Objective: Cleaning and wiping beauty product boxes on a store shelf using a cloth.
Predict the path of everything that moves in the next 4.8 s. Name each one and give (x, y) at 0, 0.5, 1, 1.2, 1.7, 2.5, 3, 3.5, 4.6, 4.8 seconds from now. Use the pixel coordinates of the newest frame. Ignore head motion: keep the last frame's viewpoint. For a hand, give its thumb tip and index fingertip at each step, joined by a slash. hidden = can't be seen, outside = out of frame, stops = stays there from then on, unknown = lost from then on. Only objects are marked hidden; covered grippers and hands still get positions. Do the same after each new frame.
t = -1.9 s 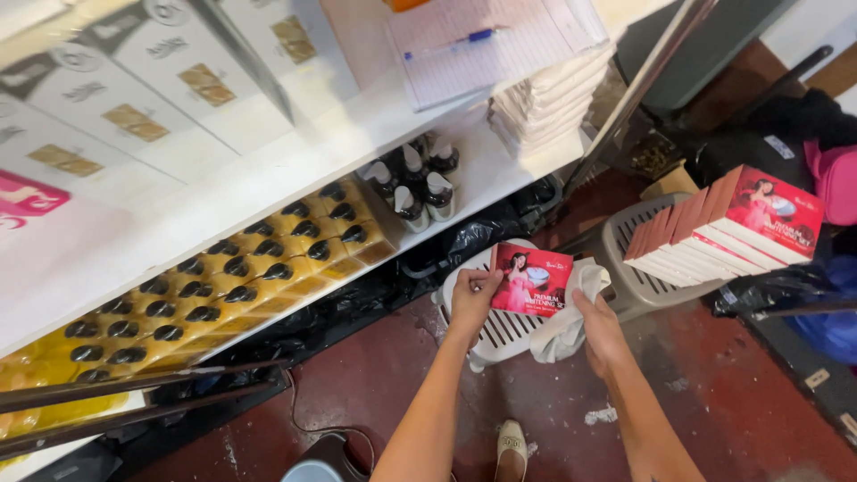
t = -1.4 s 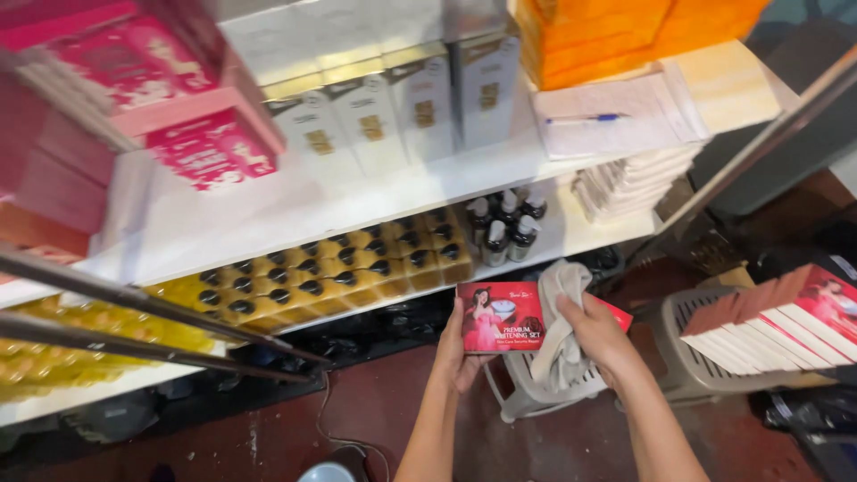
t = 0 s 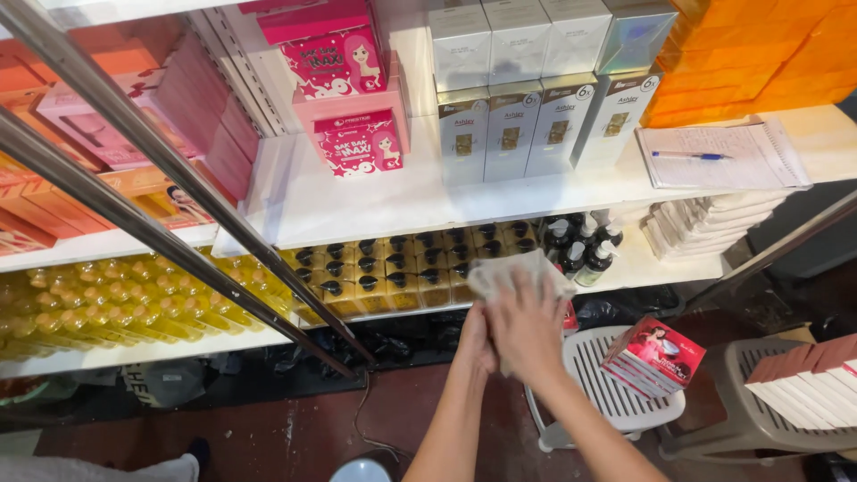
light grey cloth: (516, 277) (588, 286) (604, 333) (618, 279) (522, 266) (523, 272) (635, 283) outside outside outside
red whitening set box: (560, 316) (532, 293) (518, 272) (517, 274) (576, 301) (571, 292) (560, 232) outside outside outside
left hand: (484, 292)/(510, 291) (479, 278)/(515, 280) (469, 259)/(494, 260) (469, 255)/(492, 252) (498, 269)/(521, 283) (506, 280)/(517, 269) (500, 213)/(520, 203) outside outside outside
right hand: (501, 294)/(518, 267) (582, 254)/(566, 259) (609, 285)/(581, 298) (633, 240)/(605, 252) (512, 279)/(513, 254) (520, 285)/(522, 255) (634, 224)/(599, 228) outside outside outside

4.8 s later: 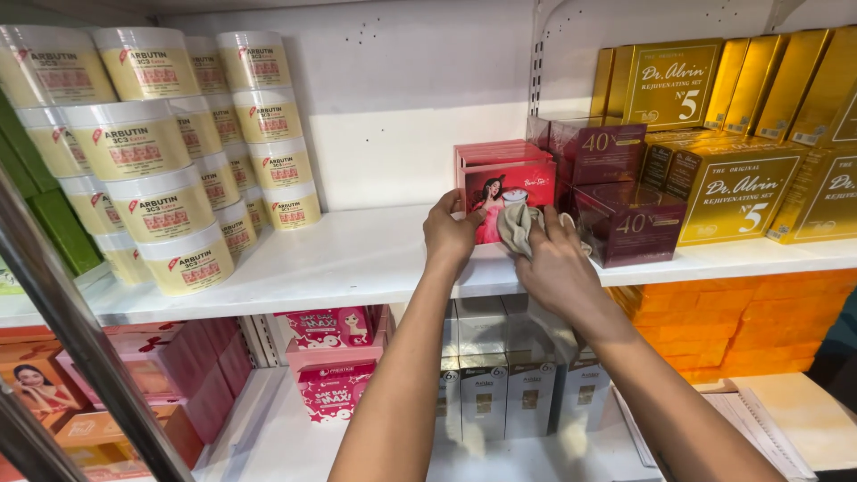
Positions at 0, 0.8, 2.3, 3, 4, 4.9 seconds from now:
light grey cloth: (525, 228) (516, 224) (540, 246) outside outside outside
red whitening set box: (509, 198) (510, 192) (523, 220) stops
left hand: (482, 212)/(460, 192) (470, 231)/(475, 163) (522, 287)/(501, 235) outside outside outside
right hand: (521, 257)/(535, 219) (508, 253)/(527, 203) (553, 268)/(555, 228) outside outside outside

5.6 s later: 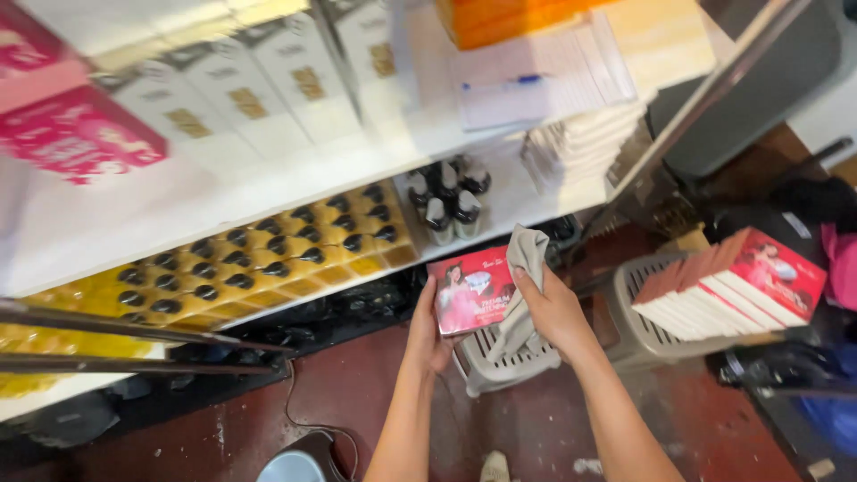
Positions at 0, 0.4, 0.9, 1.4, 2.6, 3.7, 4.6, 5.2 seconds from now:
light grey cloth: (524, 281) (306, 290) (335, 290) (263, 287) (372, 258) (366, 267) (279, 260) (220, 284)
red whitening set box: (474, 289) (411, 288) (280, 318) (324, 292) (274, 285) (296, 265) (266, 290) (316, 258)
left hand: (431, 280)/(460, 278) (342, 304)/(367, 285) (229, 310)/(270, 296) (244, 295)/(293, 276) (216, 280)/(271, 273) (264, 265)/(275, 257) (214, 279)/(285, 253) (246, 278)/(298, 254)
right hand: (518, 272)/(523, 259) (300, 322)/(324, 285) (328, 274)/(337, 233) (217, 310)/(244, 260) (356, 236)/(377, 217) (326, 262)/(340, 240) (271, 269)/(289, 228) (213, 313)/(201, 263)

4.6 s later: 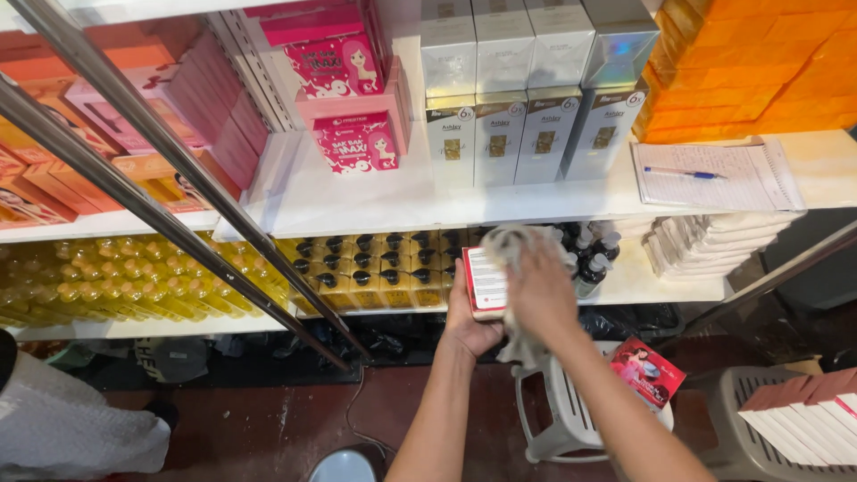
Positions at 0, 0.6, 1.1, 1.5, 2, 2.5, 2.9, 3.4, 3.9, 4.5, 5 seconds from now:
light grey cloth: (513, 261) (487, 263) (580, 250) (483, 266) (536, 308) (565, 317) (623, 239) outside outside outside outside
red whitening set box: (493, 281) (537, 268) (512, 280) (528, 280) (521, 252) (555, 248) (564, 169) outside outside outside outside
left hand: (454, 262)/(505, 258) (475, 268)/(509, 263) (454, 259)/(515, 266) (463, 267)/(501, 268) (496, 221)/(508, 239) (508, 226)/(480, 229) (507, 184)/(506, 177) outside outside outside outside
right hand: (509, 266)/(526, 240) (478, 283)/(477, 246) (578, 252)/(585, 244) (487, 286)/(494, 254) (548, 237)/(520, 247) (592, 250)/(576, 246) (627, 172)/(615, 158) outside outside outside outside

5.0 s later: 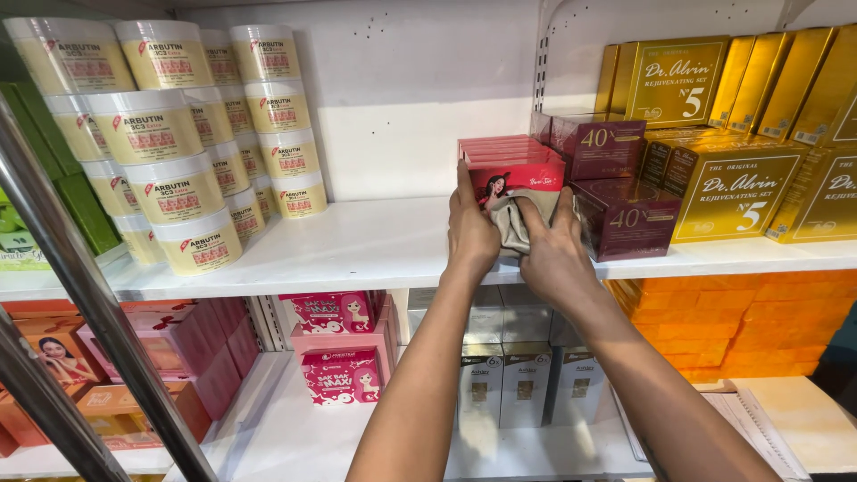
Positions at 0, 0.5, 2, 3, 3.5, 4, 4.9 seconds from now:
light grey cloth: (517, 218) (520, 218) (607, 346) outside outside outside outside
red whitening set box: (514, 187) (517, 187) (544, 206) hidden hidden hidden hidden
left hand: (483, 218)/(456, 160) (491, 213)/(457, 153) (562, 367)/(545, 311) outside outside outside outside
right hand: (540, 255)/(523, 195) (538, 251)/(520, 194) (636, 394)/(617, 361) outside outside outside outside

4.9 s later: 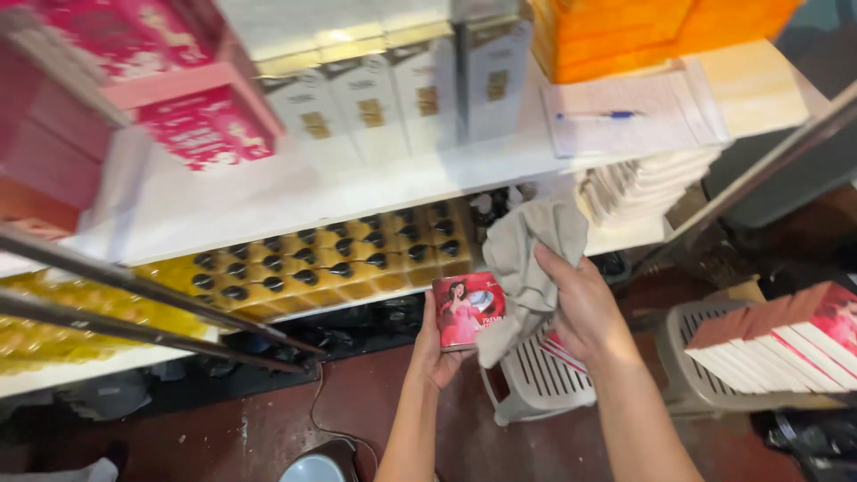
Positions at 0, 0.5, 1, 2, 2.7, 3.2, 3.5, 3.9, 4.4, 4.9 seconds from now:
light grey cloth: (525, 268) (376, 298) (425, 252) (450, 366) (422, 204) (417, 248) (445, 232) (404, 247) (382, 223) (460, 220)
red whitening set box: (470, 311) (445, 308) (393, 313) (396, 291) (390, 291) (383, 292) (399, 278) (394, 283) (395, 280) (396, 273)
left hand: (427, 292)/(469, 292) (365, 312)/(396, 302) (340, 287)/(398, 287) (349, 270)/(385, 267) (349, 259)/(399, 260) (330, 265)/(378, 263) (338, 255)/(389, 253) (359, 248)/(401, 260) (359, 246)/(411, 247) (340, 244)/(380, 240)
right hand: (540, 251)/(525, 240) (360, 337)/(375, 294) (426, 270)/(430, 248) (449, 304)/(421, 295) (405, 199)/(433, 173) (415, 270)/(431, 246) (441, 241)/(456, 226) (398, 270)/(414, 239) (381, 244)/(391, 218) (454, 226)/(468, 223)

